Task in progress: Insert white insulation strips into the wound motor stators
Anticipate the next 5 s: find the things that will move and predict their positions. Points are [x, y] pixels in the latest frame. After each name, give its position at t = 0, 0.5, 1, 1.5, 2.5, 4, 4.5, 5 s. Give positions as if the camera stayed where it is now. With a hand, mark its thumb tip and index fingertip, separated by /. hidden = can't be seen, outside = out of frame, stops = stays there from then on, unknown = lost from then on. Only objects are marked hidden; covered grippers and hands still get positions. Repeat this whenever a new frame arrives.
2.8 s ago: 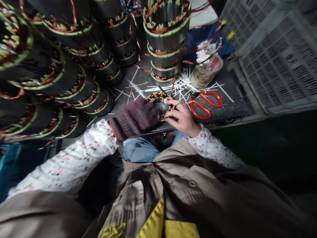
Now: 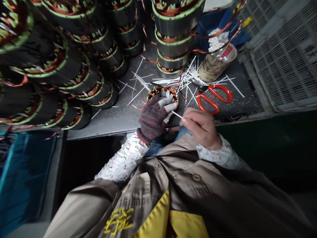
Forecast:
copper-wound motor stator: [162, 101] [166, 101] [171, 102] [169, 102] [162, 99] [165, 100] [162, 99] [160, 101]
white insulation strip: [180, 79] [181, 79] [191, 69] [186, 67] [180, 72] [176, 71] [178, 73] [176, 75]
white insulation strip: [178, 115] [182, 107] hidden hidden [159, 63] [160, 61] [159, 64] [159, 65]
white insulation strip: hidden hidden [224, 58] [209, 77] [182, 114] [172, 110] [172, 112] [175, 114]
left hand: [172, 113]/[177, 104] [176, 117]/[176, 113] [166, 115]/[169, 112] [170, 118]/[169, 113] [174, 114]/[167, 92] [174, 118]/[168, 95] [170, 110]/[172, 108] [171, 112]/[172, 108]
right hand: [179, 115]/[181, 126] [198, 89]/[194, 105] [214, 65]/[215, 70] unknown

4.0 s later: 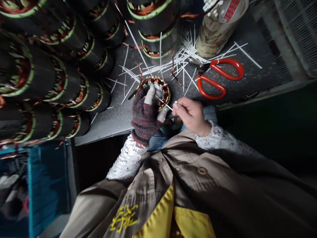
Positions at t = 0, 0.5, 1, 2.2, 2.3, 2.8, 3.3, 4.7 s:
copper-wound motor stator: [154, 95] [149, 94] [148, 96] [156, 98] [153, 99] [152, 99] [152, 99] [116, 64]
copper-wound motor stator: outside outside outside outside outside outside outside [145, 64]
red-handled scissors: [214, 75] [214, 75] [214, 75] [214, 79] [215, 83] [186, 98] [195, 108] [217, 85]
white insulation strip: [137, 46] [137, 50] [138, 52] [151, 49] [151, 54] [143, 47] hidden hidden
left hand: [170, 113]/[156, 88] [161, 105]/[165, 102] [164, 107]/[166, 101] [171, 114]/[162, 105] [169, 115]/[162, 104] [165, 117]/[158, 107] [166, 117]/[160, 106] [157, 85]/[154, 70]
right hand: [173, 105]/[177, 116] [169, 106]/[172, 114] [170, 109]/[176, 120] [222, 83]/[214, 66] [220, 85]/[214, 68] [179, 92]/[180, 82] [190, 106]/[184, 95] [222, 16]/[215, 21]

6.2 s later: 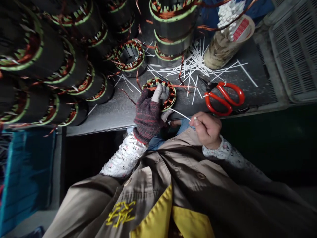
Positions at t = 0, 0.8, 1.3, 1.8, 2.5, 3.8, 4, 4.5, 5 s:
copper-wound motor stator: [160, 95] [160, 95] [159, 95] [158, 95] [159, 94] [163, 95] [164, 94] [164, 95] [167, 94]
white insulation strip: [180, 114] [178, 112] [171, 105] [171, 108] [178, 107] hidden hidden hidden hidden
left hand: [176, 114]/[165, 86] [176, 115]/[163, 84] [168, 104]/[170, 101] [168, 106]/[171, 102] [169, 109]/[170, 98] [168, 175]/[171, 153] [166, 116]/[172, 105] [156, 106]/[159, 105] [168, 111]/[172, 107]
right hand: [192, 120]/[189, 127] [188, 118]/[185, 125] [177, 106]/[175, 113] [175, 109]/[176, 115] [184, 113]/[183, 121] [171, 109]/[168, 106] [170, 109]/[170, 108] [174, 106]/[174, 107] [233, 34]/[236, 38]

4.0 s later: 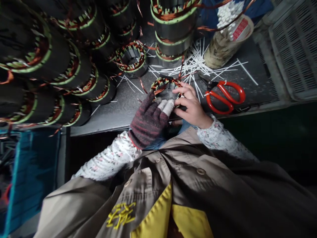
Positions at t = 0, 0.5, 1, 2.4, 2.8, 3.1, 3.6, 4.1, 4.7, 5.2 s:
white insulation strip: hidden hidden hidden [179, 60] [180, 60] [180, 61] [187, 59] [191, 56] [184, 58] [178, 60]
white insulation strip: hidden hidden [236, 32] [176, 99] [180, 103] [182, 103] [188, 92] [176, 70] [173, 63] [169, 56]
white insulation strip: hidden hidden hidden hidden hidden hidden hidden hidden [229, 34] [188, 105]
left hand: [169, 115]/[175, 104] [159, 105]/[161, 105] [170, 110]/[174, 106] [173, 99]/[175, 94] [173, 101]/[175, 97] [173, 103]/[172, 100] [170, 110]/[175, 99] [162, 106]/[163, 104] [170, 111]/[168, 108] [174, 111]/[169, 107]
right hand: [173, 109]/[172, 108] [176, 105]/[176, 106] [233, 34]/[236, 38] [177, 99]/[179, 107] [181, 102]/[186, 113] [202, 104]/[201, 116] [186, 94]/[183, 97] [180, 108]/[171, 105] [228, 33]/[231, 34] [201, 120]/[193, 124]

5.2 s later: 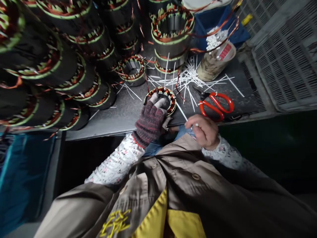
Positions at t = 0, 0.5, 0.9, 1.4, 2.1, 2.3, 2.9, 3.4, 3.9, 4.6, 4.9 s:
red-handled scissors: [212, 104] [212, 104] [212, 104] [212, 104] [212, 104] [212, 104] [212, 104] [212, 104] [208, 107] [196, 111] [194, 117]
white insulation strip: [182, 112] [175, 119] [179, 120] [173, 115] [173, 116] [172, 116] [177, 115] [170, 104] [167, 101] [164, 107] hidden
left hand: [170, 118]/[166, 114] [170, 117]/[169, 98] [170, 116]/[168, 98] [168, 113]/[170, 97] [168, 114]/[172, 110] [169, 116]/[172, 110] [167, 113]/[170, 109] [167, 115]/[167, 94] [171, 112]/[166, 114] [168, 123]/[164, 114] [167, 125]/[166, 112]
right hand: [194, 127]/[187, 130] [189, 119]/[187, 130] [191, 120]/[190, 133] [176, 113]/[174, 119] [176, 116]/[177, 123] [173, 113]/[176, 120] [184, 121]/[180, 128] [179, 92]/[174, 104] [215, 109]/[210, 94] [189, 109]/[186, 98] [190, 116]/[187, 107]

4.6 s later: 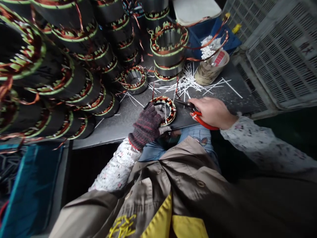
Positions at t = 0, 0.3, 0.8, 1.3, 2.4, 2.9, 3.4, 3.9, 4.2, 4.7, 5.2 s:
copper-wound motor stator: [162, 111] [162, 111] [159, 111] [125, 60] [129, 69] stops
copper-wound motor stator: [169, 44] [169, 44] [169, 44] [169, 44] hidden [162, 115] [161, 113] [159, 112] stops
red-handled scissors: [196, 114] [195, 120] [196, 115] [212, 101] [217, 104] [207, 104] stops
white insulation strip: hidden hidden hidden hidden hidden [218, 64] [217, 95] [179, 126] [173, 120] [176, 121] [171, 119]
left hand: [170, 128]/[166, 118] [169, 129]/[168, 117] [173, 127]/[164, 119] [144, 78]/[130, 73] unknown
right hand: [189, 113]/[186, 103] [190, 119]/[187, 110] [192, 114]/[191, 105] [205, 106]/[205, 100] [210, 92]/[209, 91] [212, 69]/[212, 67] [218, 94]/[209, 91] [195, 140]/[189, 144] [175, 119]/[173, 122] [177, 118]/[173, 120] [172, 118]/[171, 123]

